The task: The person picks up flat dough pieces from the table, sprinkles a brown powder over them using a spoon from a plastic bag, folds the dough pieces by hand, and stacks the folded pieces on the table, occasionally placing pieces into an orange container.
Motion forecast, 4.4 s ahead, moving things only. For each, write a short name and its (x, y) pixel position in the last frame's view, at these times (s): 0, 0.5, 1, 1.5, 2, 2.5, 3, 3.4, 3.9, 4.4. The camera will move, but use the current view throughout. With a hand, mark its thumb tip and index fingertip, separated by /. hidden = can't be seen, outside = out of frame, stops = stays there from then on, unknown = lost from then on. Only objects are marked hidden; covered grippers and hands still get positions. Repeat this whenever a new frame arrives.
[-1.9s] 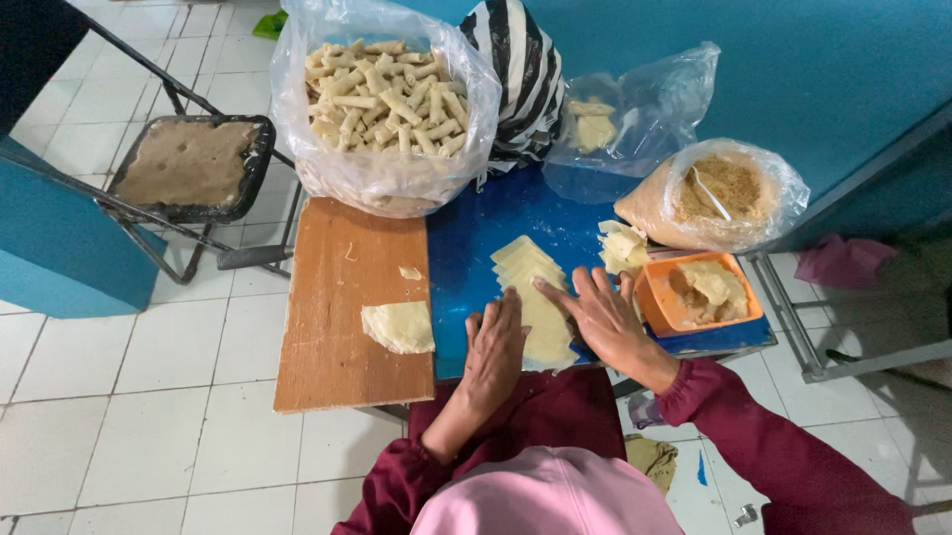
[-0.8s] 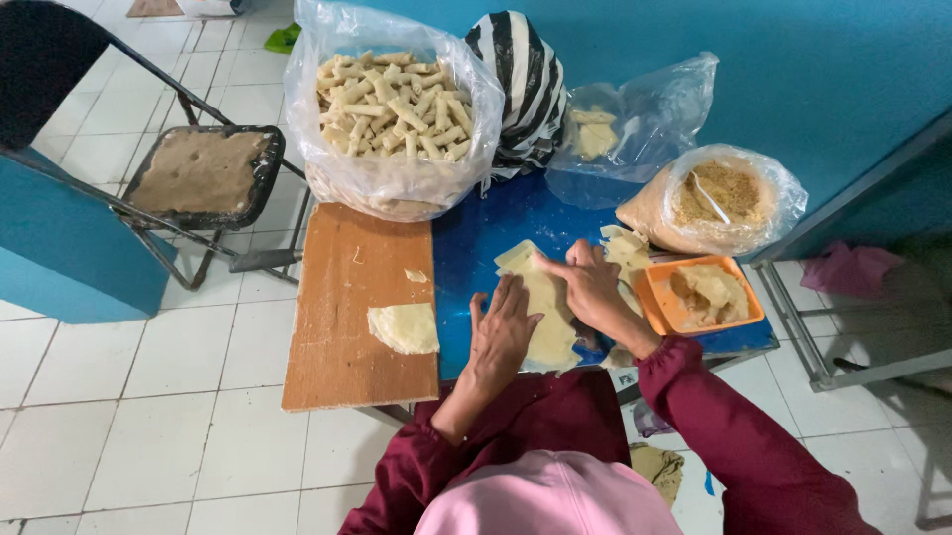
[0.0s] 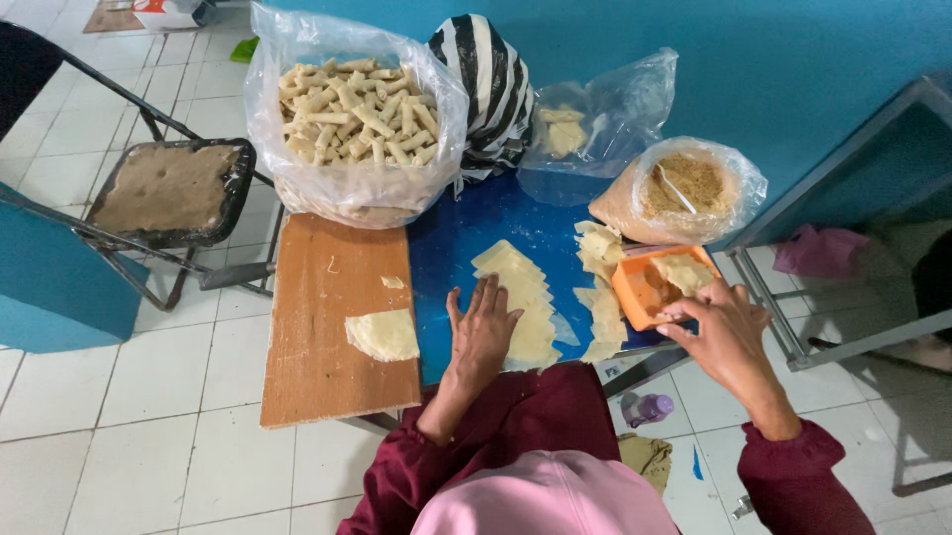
left hand: (518, 311)/(503, 291) (518, 310)/(504, 287) (518, 308)/(506, 286) (518, 307)/(505, 286) (518, 310)/(506, 289) (504, 317)/(498, 281) (517, 381)/(518, 360) (518, 370)/(518, 363) (513, 357)/(501, 340) (507, 356)/(494, 344)
right hand: (662, 333)/(668, 315) (604, 309)/(573, 285) (552, 268)/(515, 243) (542, 258)/(492, 229) (533, 267)/(486, 245) (556, 284)/(511, 253) (573, 368)/(538, 332) (597, 377)/(571, 364) (678, 177)/(669, 158) (684, 191)/(676, 182)

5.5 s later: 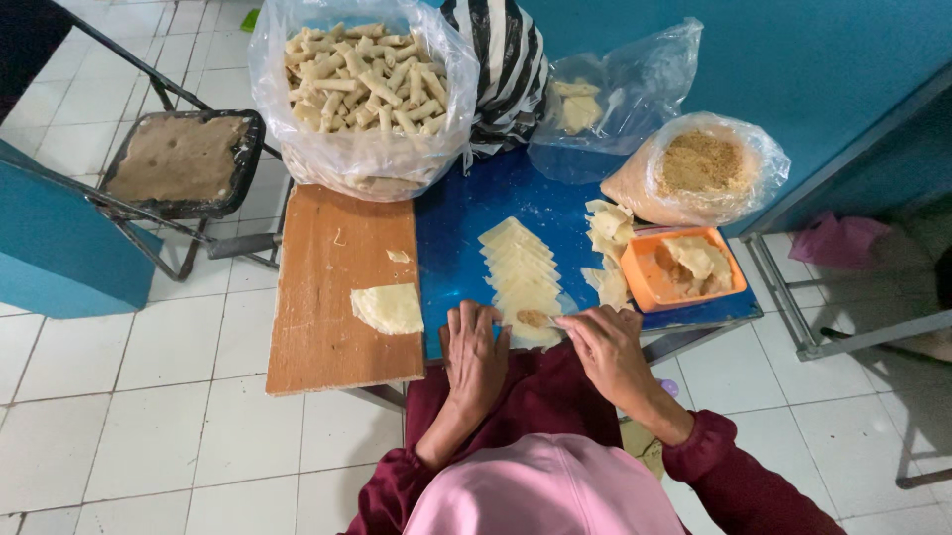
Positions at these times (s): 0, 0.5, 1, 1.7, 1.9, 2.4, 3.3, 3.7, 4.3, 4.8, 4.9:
white plastic spoon: (553, 321) (554, 326) (638, 263) (701, 182) stops
left hand: (508, 329)/(497, 317) (503, 325)/(501, 324) (506, 326)/(502, 314) (514, 348)/(512, 312) (511, 357)/(516, 317) (515, 352)/(517, 318) (511, 334)/(523, 326) (512, 321)/(520, 320) (521, 345)/(522, 321) (513, 319)/(519, 320) (512, 317)/(522, 316)
right hand: (569, 335)/(559, 322) (575, 343)/(561, 329) (660, 282)/(654, 266) (565, 345)/(567, 313) (560, 351)/(566, 323) (556, 341)/(553, 320) (540, 327)/(537, 317) (539, 330)/(534, 318) (541, 328)/(539, 320) stops

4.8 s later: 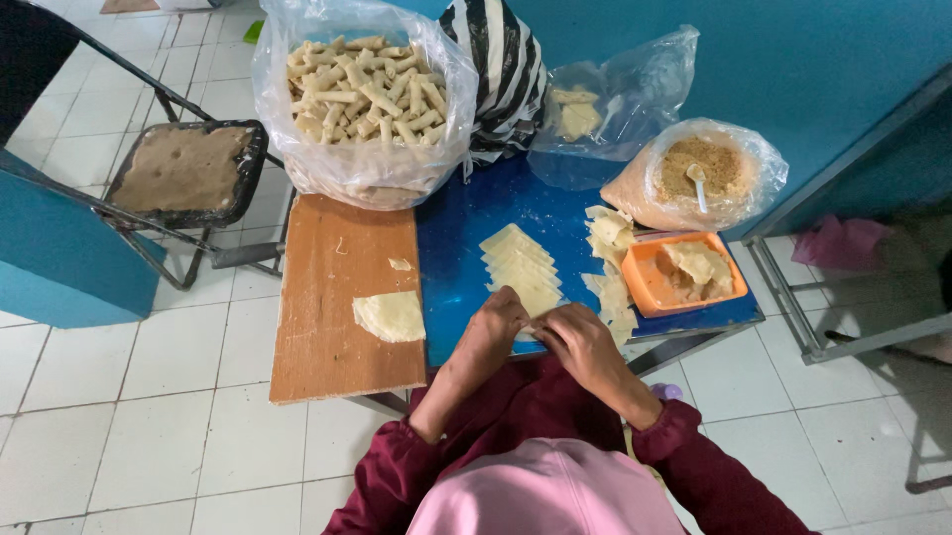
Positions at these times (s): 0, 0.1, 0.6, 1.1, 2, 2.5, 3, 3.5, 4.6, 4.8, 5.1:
thin pale dough wrapper: (530, 324) (527, 322) (528, 325) (528, 321) (531, 296) (539, 286) (532, 325) (525, 328) (368, 97) (333, 46) hidden
left hand: (515, 325)/(521, 326) (514, 323)/(524, 322) (527, 330)/(525, 322) (525, 326)/(525, 311) (516, 322)/(521, 310) (510, 335)/(522, 316) (544, 321)/(546, 311) (541, 336)/(532, 319) (407, 159)/(400, 167) (365, 83)/(368, 48) (486, 295)/(482, 275)
right hand: (539, 333)/(539, 323) (540, 328)/(539, 321) (541, 323)/(537, 314) (540, 323)/(535, 309) (559, 306)/(539, 285) (551, 296)/(545, 276) (546, 330)/(544, 297) (547, 330)/(544, 314) (580, 297)/(565, 285) (585, 290)/(561, 276) (710, 197)/(716, 193)

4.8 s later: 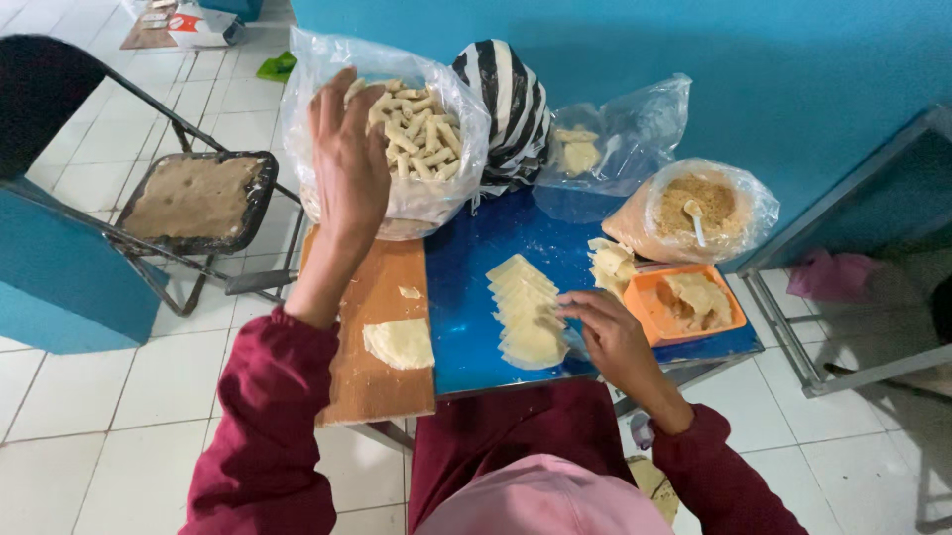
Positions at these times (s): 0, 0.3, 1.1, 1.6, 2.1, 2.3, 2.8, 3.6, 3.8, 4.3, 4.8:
white plastic spoon: (696, 223) (695, 222) (711, 231) (712, 224) (577, 324) (558, 345) (558, 350) (685, 225) stops
left hand: (384, 122)/(388, 92) (493, 323)/(490, 304) (511, 355)/(499, 346) (506, 350)/(501, 348) (509, 354)/(503, 343) (509, 360)/(500, 340) (502, 357)/(502, 354) (515, 357)/(512, 351) (517, 357)/(515, 348) (521, 358)/(519, 340) (534, 365)/(524, 340)
right hand: (589, 319)/(565, 305) (707, 231)/(712, 227) (747, 236)/(735, 230) (754, 231)/(743, 224) (614, 333)/(599, 322) (592, 352)/(583, 347) (613, 373)/(591, 349) (653, 266)/(652, 244) (570, 353)/(570, 338) (562, 355)/(569, 341) (561, 367)/(549, 346)

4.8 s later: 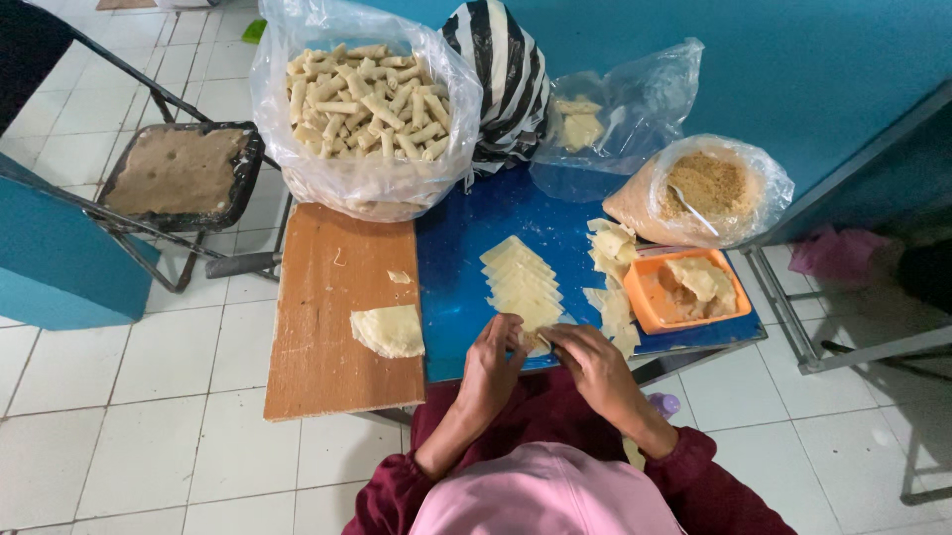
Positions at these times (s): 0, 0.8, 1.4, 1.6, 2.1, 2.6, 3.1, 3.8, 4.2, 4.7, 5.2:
thin pale dough wrapper: (534, 340) (530, 329) (529, 336) (528, 338) (531, 335) (530, 331) (528, 322) (522, 302) hidden hidden hidden
left hand: (529, 348)/(520, 323) (519, 331)/(521, 328) (524, 350)/(525, 331) (526, 348)/(527, 332) (523, 338)/(526, 330) (524, 334)/(523, 327) (521, 326)/(519, 319) (518, 358)/(524, 330) (521, 354)/(529, 326) stops
right hand: (557, 351)/(544, 330) (543, 329)/(537, 320) (538, 338)/(540, 327) (540, 346)/(542, 328) (540, 339)/(540, 325) (538, 332)/(540, 315) (558, 335)/(541, 310) (526, 309)/(517, 291) (556, 137)/(543, 91) (697, 226)/(706, 209) (729, 218)/(724, 208)

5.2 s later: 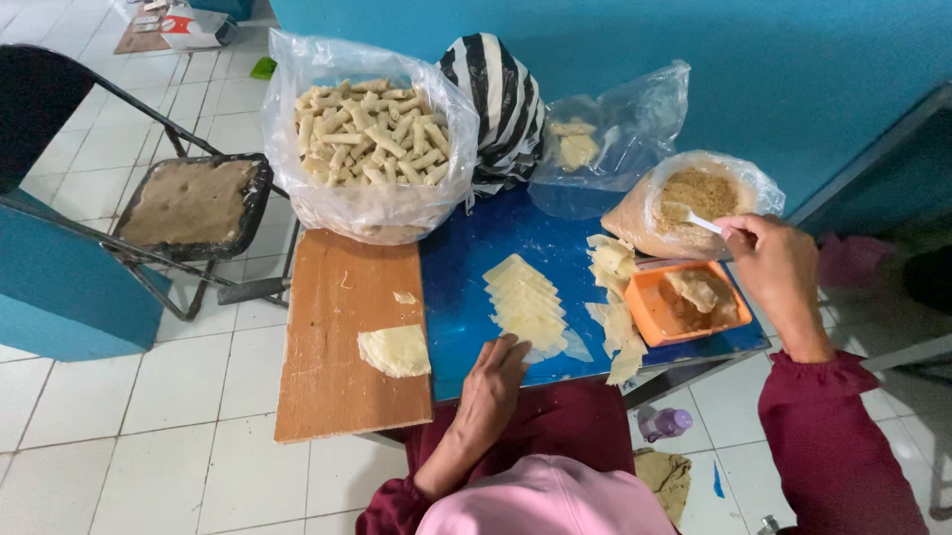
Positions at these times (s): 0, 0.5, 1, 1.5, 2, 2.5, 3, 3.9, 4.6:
white plastic spoon: (695, 218) (695, 222) (707, 226) (555, 333) (561, 342) (707, 196) (687, 218) stops
left hand: (523, 368)/(527, 344) (521, 358)/(518, 345) (622, 380)/(615, 357) (508, 361)/(493, 343) (506, 347)/(502, 350) (519, 346)/(517, 335) (531, 368)/(525, 336) (534, 365)/(528, 343) (531, 344)/(530, 340)
right hand: (726, 229)/(721, 220) (724, 233)/(720, 224) (745, 249)/(737, 236) (592, 338)/(584, 329) (600, 356)/(590, 343) (734, 213)/(734, 212) (565, 349)/(568, 335) (548, 335)/(547, 328) (540, 342)/(539, 333)

